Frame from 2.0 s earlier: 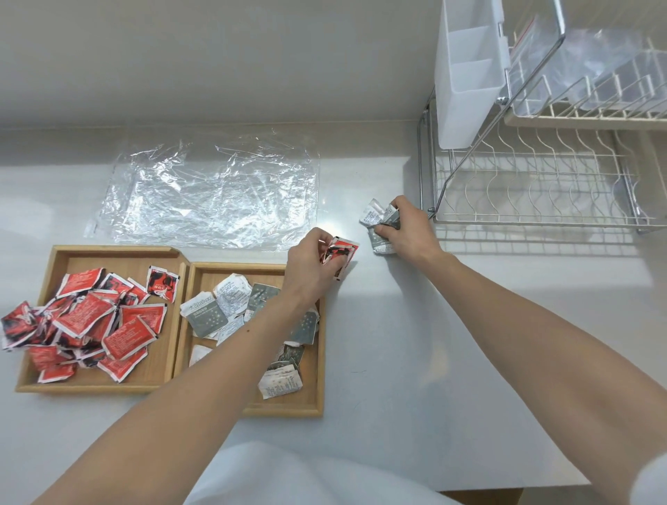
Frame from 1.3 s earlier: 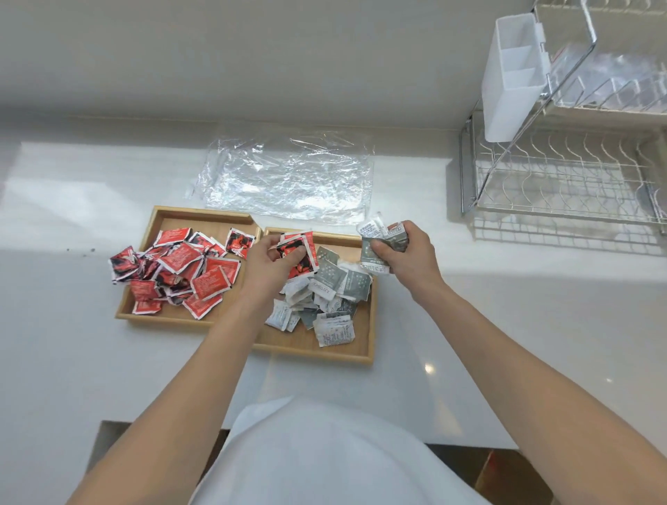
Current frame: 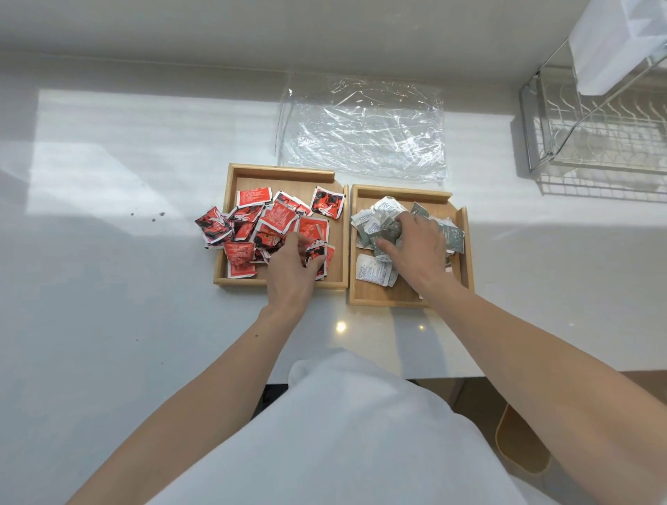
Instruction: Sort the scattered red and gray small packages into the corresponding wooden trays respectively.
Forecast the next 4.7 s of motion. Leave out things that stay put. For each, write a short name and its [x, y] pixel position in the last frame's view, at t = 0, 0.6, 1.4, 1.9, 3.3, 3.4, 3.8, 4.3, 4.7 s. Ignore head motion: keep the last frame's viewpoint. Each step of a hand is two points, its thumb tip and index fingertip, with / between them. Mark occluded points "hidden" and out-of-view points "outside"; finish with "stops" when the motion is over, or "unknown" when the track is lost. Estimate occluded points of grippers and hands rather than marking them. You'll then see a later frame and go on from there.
loose heap of red packets: [217, 227] [217, 227] [230, 223] [251, 224] stops
left hand: [323, 255]/[310, 245] [313, 263]/[317, 247] [293, 252]/[243, 216] [302, 255]/[269, 217] unknown
right hand: [380, 239]/[399, 224] [388, 243]/[404, 221] [390, 249]/[404, 225] [391, 252]/[404, 230] unknown

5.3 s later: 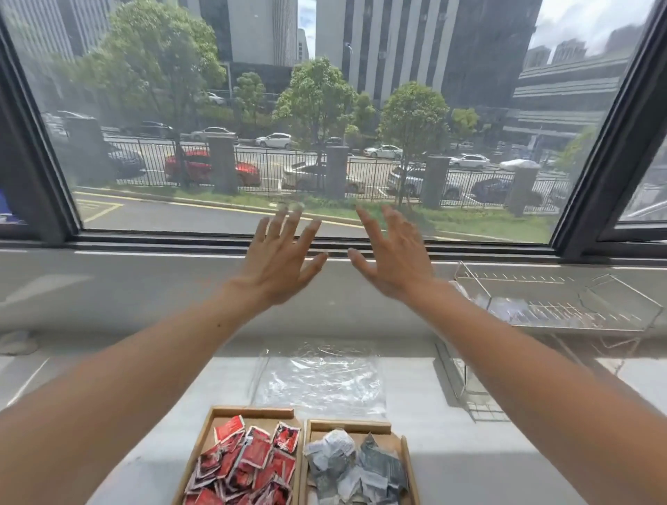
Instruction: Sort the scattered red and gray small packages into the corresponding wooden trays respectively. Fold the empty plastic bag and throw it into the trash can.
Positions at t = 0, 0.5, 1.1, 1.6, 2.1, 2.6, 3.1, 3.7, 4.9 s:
clear plastic bag: [321, 380] [321, 380] [320, 380] [321, 372] [328, 322] [358, 328] [431, 379] [346, 485] outside
left hand: [325, 252]/[314, 218] [319, 311]/[315, 287] [312, 359]/[314, 337] [313, 357]/[308, 337] [319, 319]/[319, 291] [333, 308]/[333, 302] [387, 352]/[381, 337] [206, 435]/[258, 335] [42, 429]/[116, 386]
right hand: [351, 249]/[361, 206] [354, 319]/[371, 292] [363, 384]/[382, 378] [368, 367]/[364, 363] [384, 303]/[356, 298] [448, 284]/[434, 280] outside/[525, 342] [488, 406]/[469, 361] [504, 296]/[444, 318]

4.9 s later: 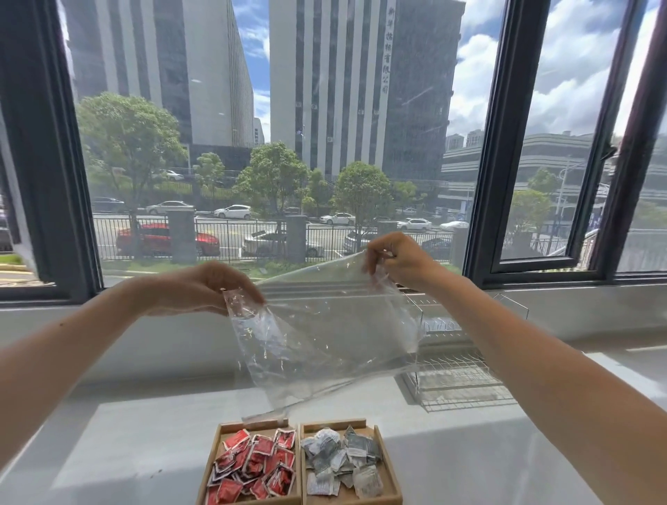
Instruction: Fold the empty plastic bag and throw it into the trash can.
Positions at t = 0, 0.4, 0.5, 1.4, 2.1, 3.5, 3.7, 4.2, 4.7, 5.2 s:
clear plastic bag: [321, 331] [333, 320] [334, 321] [316, 270] [330, 270] [314, 279] [304, 292] [387, 360] outside outside
left hand: [244, 311]/[259, 303] [260, 330]/[272, 319] [281, 314]/[273, 301] [296, 257]/[299, 253] [292, 262]/[303, 242] [286, 281]/[287, 230] [268, 293]/[279, 239] [371, 368]/[376, 354] outside outside
right hand: [392, 266]/[372, 274] [392, 253]/[372, 269] [387, 251]/[371, 269] [414, 210]/[342, 237] [357, 263]/[352, 241] [377, 258]/[346, 259] [357, 272]/[329, 248] [418, 387]/[455, 318] outside outside

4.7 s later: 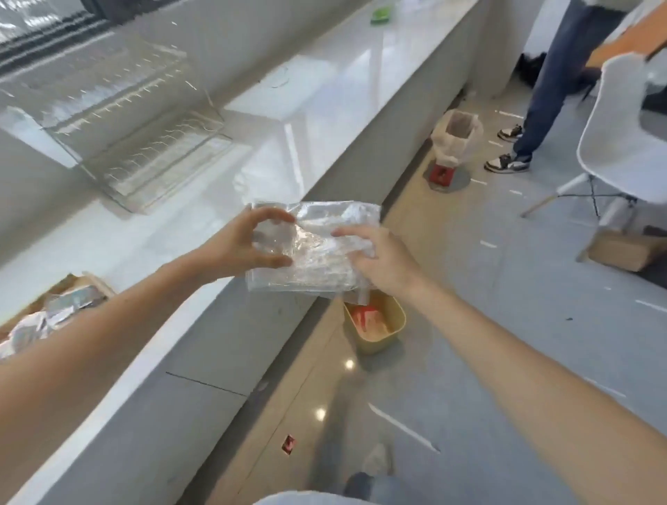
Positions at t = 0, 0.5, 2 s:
clear plastic bag: [313, 248] [392, 285] [376, 305]
left hand: [290, 265]/[294, 225] [378, 287]/[379, 260] [374, 311]/[376, 297]
right hand: [355, 254]/[331, 231] [405, 280]/[404, 286] [388, 320]/[390, 317]

